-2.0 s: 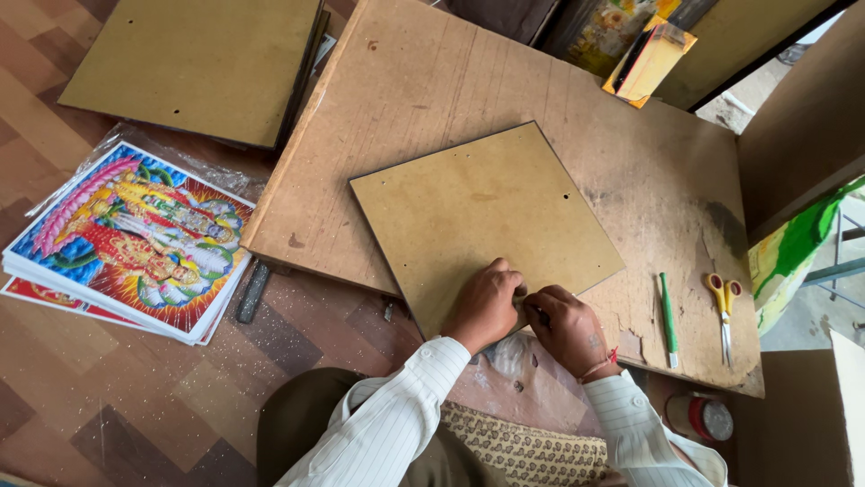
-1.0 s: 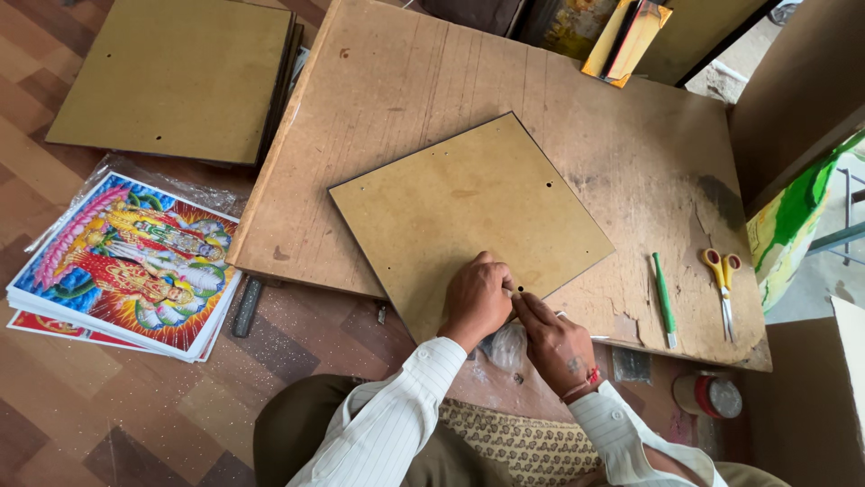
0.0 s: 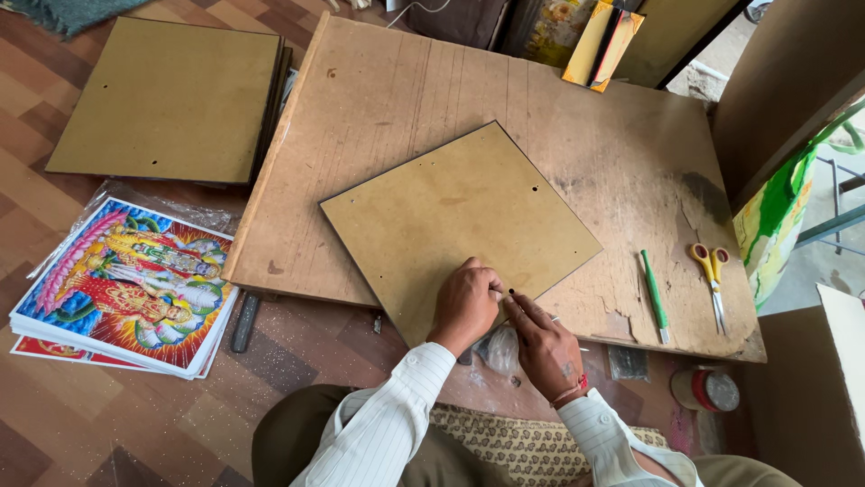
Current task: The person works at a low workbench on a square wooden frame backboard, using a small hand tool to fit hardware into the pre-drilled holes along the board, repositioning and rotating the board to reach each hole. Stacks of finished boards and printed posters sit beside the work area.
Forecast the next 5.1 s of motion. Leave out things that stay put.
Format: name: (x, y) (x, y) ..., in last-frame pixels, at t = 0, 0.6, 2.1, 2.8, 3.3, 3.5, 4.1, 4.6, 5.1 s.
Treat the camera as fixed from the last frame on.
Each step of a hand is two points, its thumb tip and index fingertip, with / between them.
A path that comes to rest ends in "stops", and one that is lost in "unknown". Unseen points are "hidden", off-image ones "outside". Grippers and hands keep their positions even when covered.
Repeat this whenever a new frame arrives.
small dark-handled screwdriver: (551, 321) (564, 330) (574, 292) (536, 284) (536, 283) (539, 285) (539, 292) (534, 290) (531, 288)
right hand: (518, 326)/(507, 299) (527, 331)/(503, 299) (560, 285)/(585, 252) (528, 280)/(541, 248) (527, 281)/(543, 241) (533, 284)/(553, 247) (533, 291)/(548, 268) (531, 288)/(542, 268) (524, 289)/(541, 252)

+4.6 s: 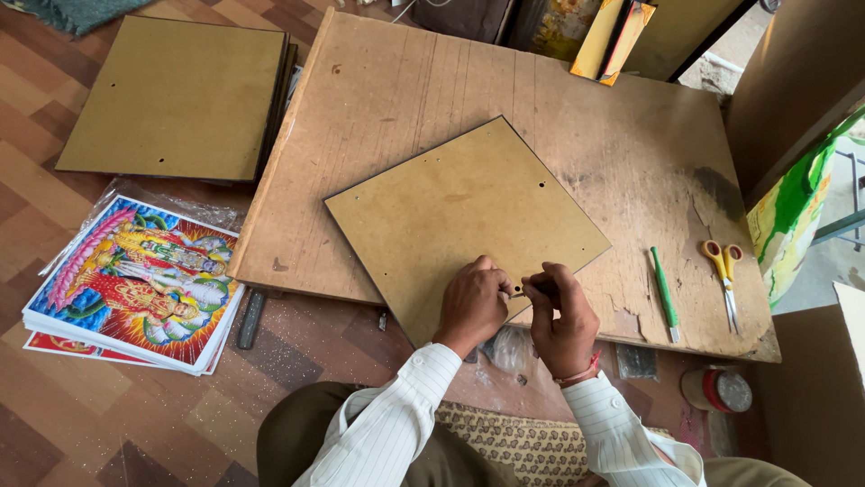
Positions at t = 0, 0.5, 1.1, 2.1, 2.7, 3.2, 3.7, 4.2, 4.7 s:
left hand: (497, 291)/(506, 296) (494, 294)/(508, 297) (498, 293)/(507, 296) (498, 292)/(509, 298) (499, 294)/(511, 298) (498, 291)/(510, 296) (498, 295)/(510, 297) (506, 291)/(511, 296) (511, 290)/(525, 291)
right hand: (536, 286)/(548, 266) (529, 288)/(547, 250) (527, 283)/(541, 240) (524, 284)/(556, 249) (525, 286)/(557, 250) (521, 282)/(540, 273) (527, 285)/(544, 275) (520, 287)/(538, 247) (523, 281)/(543, 278)

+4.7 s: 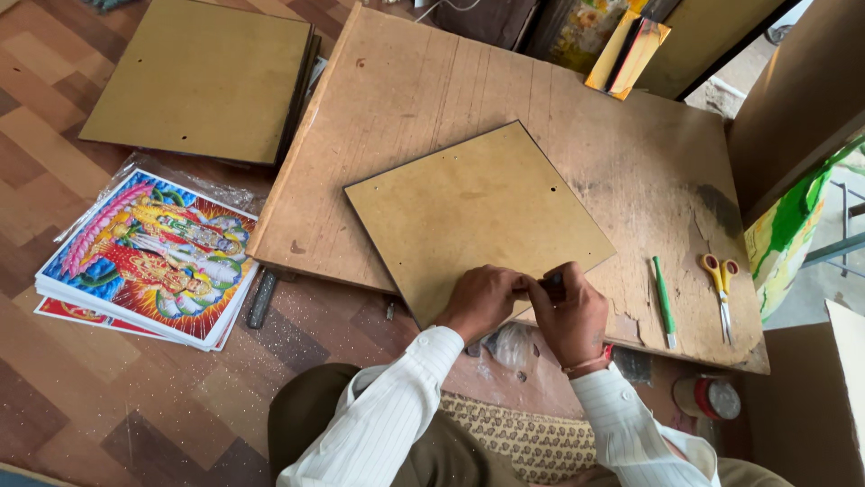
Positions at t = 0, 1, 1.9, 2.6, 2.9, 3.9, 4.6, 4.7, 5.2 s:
right hand: (531, 279)/(551, 278) (540, 279)/(538, 260) (536, 272)/(540, 260) (534, 279)/(550, 278) (542, 275)/(542, 261) (534, 277)/(544, 269) (540, 276)/(549, 267) (538, 277)/(542, 247) (540, 274)/(549, 271)

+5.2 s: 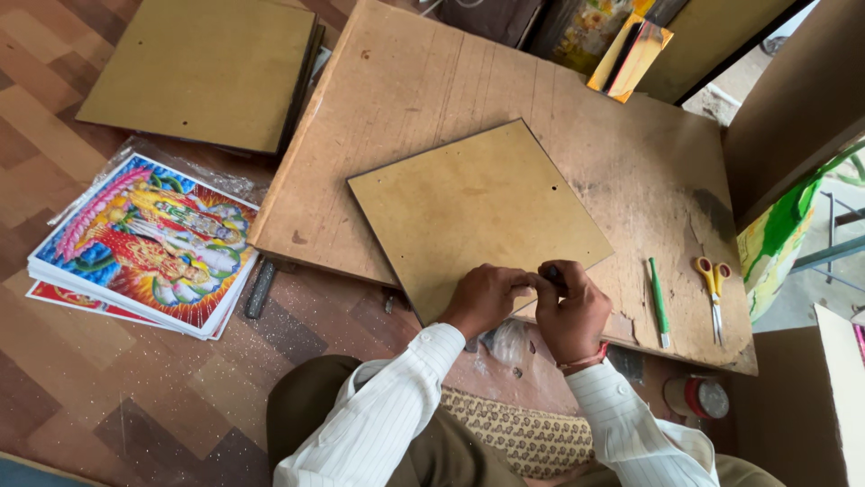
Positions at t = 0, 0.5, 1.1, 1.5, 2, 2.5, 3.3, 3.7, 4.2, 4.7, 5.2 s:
square tan frame backboard: (480, 226) (479, 225) (478, 227) (477, 227) (452, 225) (446, 216) (448, 216) (448, 216) (448, 216) (445, 217) (435, 217)
small dark-handled screwdriver: (549, 275) (543, 269) (547, 273) (629, 300) (580, 295) (569, 313) (540, 365) (541, 351) (549, 357) (560, 355) (559, 355)
left hand: (529, 287)/(536, 283) (528, 286)/(530, 284) (502, 279)/(522, 268) (513, 308)/(518, 295) (448, 306)/(461, 290) (464, 310)/(468, 298) (497, 345)/(494, 341) (513, 345)/(522, 337) (514, 341)/(521, 334) (508, 297)/(508, 289) (500, 299)/(501, 288)
right hand: (539, 272)/(548, 269) (542, 269)/(543, 258) (539, 269)/(546, 267) (636, 262)/(633, 252) (556, 287)/(558, 295) (545, 303)/(545, 307) (497, 354)/(498, 342) (521, 341)/(518, 343) (525, 342)/(519, 338) (545, 326)/(540, 320) (541, 327)/(537, 320)

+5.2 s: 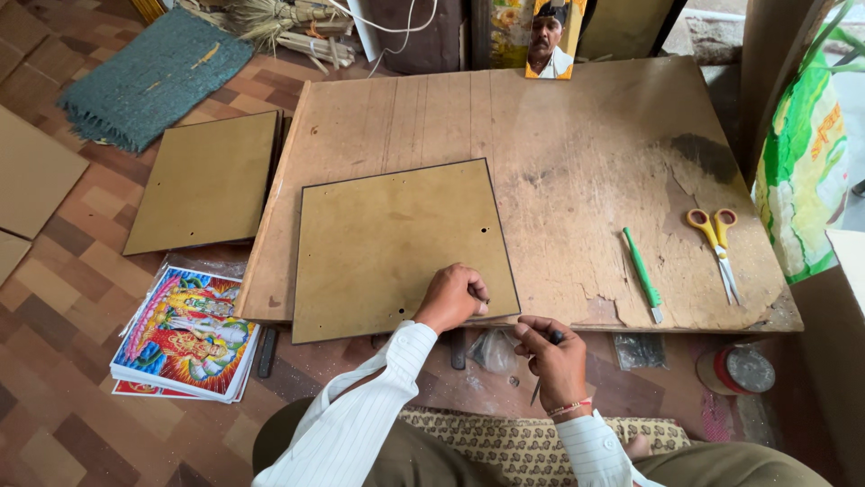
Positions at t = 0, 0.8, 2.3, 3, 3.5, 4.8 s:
small dark-handled screwdriver: (550, 352) (551, 353) (523, 294) (505, 289) stops
left hand: (483, 308)/(482, 296) (486, 300)/(482, 294) (496, 293)/(496, 293) (496, 292)/(497, 294) (488, 292)/(497, 295) (486, 290)/(499, 292)
right hand: (522, 327)/(521, 320) (525, 326)/(522, 321) (522, 291)/(534, 250) (502, 287)/(512, 252) (501, 288)/(506, 255) (502, 285)/(498, 255)

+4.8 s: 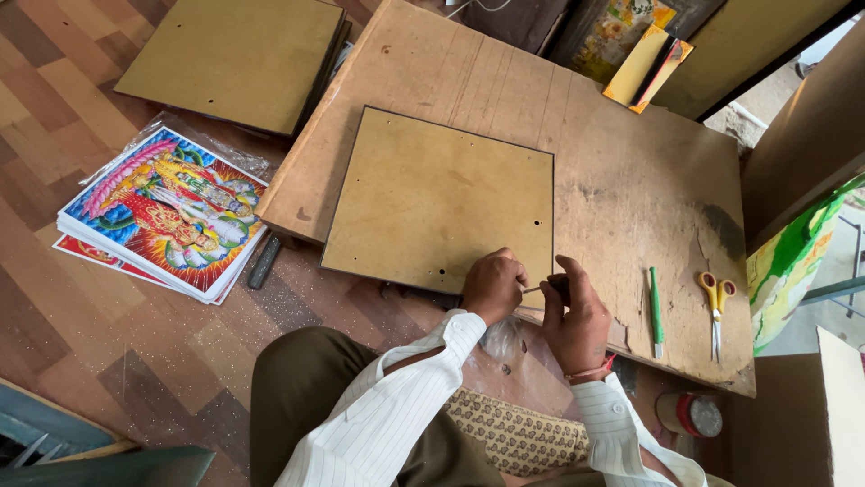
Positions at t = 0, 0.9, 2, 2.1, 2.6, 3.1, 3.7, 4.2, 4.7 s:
small dark-handled screwdriver: (551, 284) (554, 286) (551, 277) (554, 269) (555, 263) (548, 271) (554, 273) stops
left hand: (510, 281)/(523, 287) (514, 283)/(521, 288) (534, 290)/(534, 288) (532, 286)/(529, 287) (539, 289)/(537, 285) stops
right hand: (549, 284)/(561, 256) (547, 286)/(568, 260) (535, 271)/(552, 271) (539, 267)/(555, 260) (549, 268)/(555, 250) (549, 276)/(554, 254) (549, 272)/(555, 262) (549, 274)/(553, 265) (556, 272)/(557, 262)

